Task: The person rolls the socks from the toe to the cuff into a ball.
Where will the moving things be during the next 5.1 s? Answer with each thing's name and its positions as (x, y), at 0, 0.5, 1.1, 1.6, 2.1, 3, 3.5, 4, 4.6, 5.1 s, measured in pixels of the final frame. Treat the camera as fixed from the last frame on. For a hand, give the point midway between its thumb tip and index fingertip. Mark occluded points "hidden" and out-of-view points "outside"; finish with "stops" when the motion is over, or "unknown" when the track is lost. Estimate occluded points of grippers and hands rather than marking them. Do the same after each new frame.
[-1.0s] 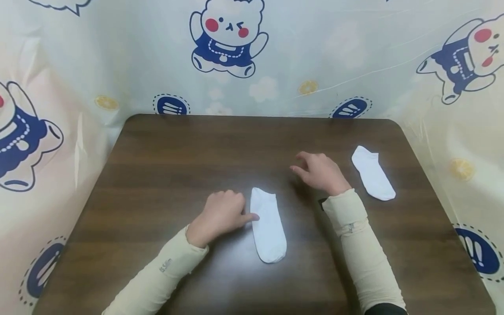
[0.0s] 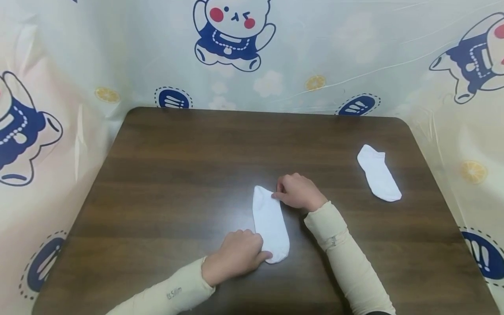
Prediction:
white ankle sock: (271, 224) (268, 214) (265, 178) (266, 169) (269, 170) (273, 168) stops
white ankle sock: (379, 173) (379, 173) (379, 173) (379, 173) (379, 173) (378, 173) (379, 172) (382, 170) (381, 170) (372, 165)
left hand: (255, 257) (249, 242) (244, 204) (250, 190) (259, 186) (355, 193) (365, 196) (372, 192) (368, 188) (355, 184)
right hand: (269, 197) (270, 184) (272, 148) (268, 144) (271, 146) (376, 150) (378, 156) (375, 156) (379, 150) (373, 145)

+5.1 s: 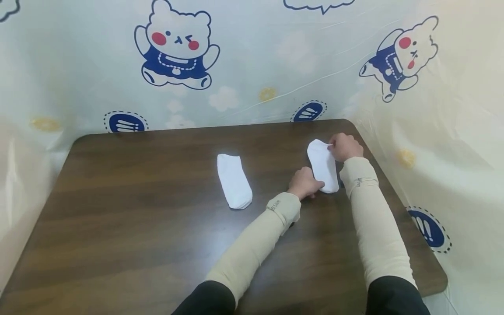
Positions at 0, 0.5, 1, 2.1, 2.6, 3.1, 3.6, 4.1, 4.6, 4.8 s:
white ankle sock: (323, 165) (313, 164) (304, 163) (283, 160) (269, 162) (243, 164) (226, 174) stops
left hand: (312, 184) (301, 183) (290, 183) (267, 181) (254, 185) (229, 190) (215, 197) (215, 204) (220, 192) (229, 197)
right hand: (324, 146) (315, 144) (307, 142) (289, 139) (273, 139) (247, 141) (229, 146) (228, 156) (231, 153) (236, 167)

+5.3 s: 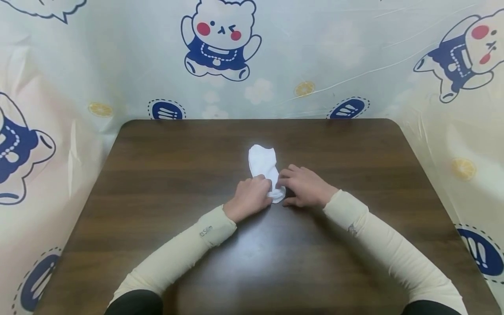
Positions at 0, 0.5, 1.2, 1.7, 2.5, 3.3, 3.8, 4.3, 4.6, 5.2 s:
white ankle sock: (265, 171) (266, 174) (273, 177) (273, 178) (273, 175) (272, 182) (272, 182) (270, 186) stops

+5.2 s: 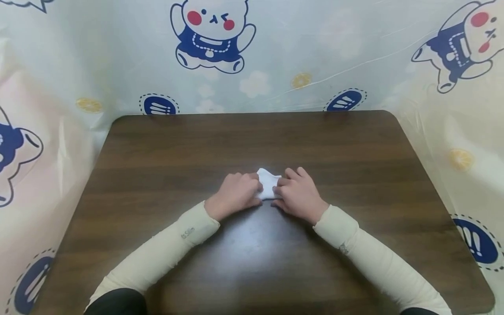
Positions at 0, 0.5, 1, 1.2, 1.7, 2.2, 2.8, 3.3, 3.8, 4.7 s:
white ankle sock: (268, 185) (267, 184) (266, 192) (266, 192) (263, 193) (273, 167) (271, 158) (272, 155) (276, 147) (272, 162)
left hand: (253, 197) (249, 194) (252, 186) (250, 186) (256, 195) (257, 167) (268, 166) (264, 164) (261, 149) (265, 144)
right hand: (266, 197) (269, 191) (268, 189) (268, 188) (264, 193) (272, 167) (259, 151) (266, 147) (269, 145) (268, 159)

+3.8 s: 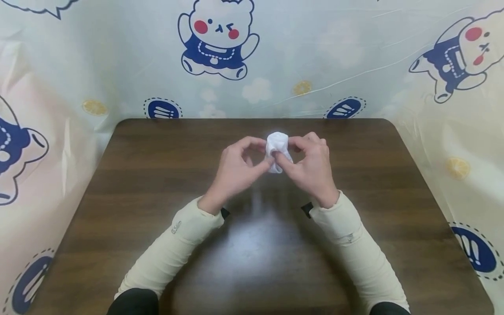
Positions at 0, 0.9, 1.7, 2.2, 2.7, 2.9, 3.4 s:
white ankle sock: (277, 151) (274, 166) (269, 173) (282, 164) (288, 158) (295, 151) (291, 146)
left hand: (263, 153) (267, 149) (261, 158) (266, 168) (261, 168) (266, 171) (257, 148)
right hand: (271, 149) (270, 163) (270, 163) (280, 158) (288, 151) (297, 143) (291, 138)

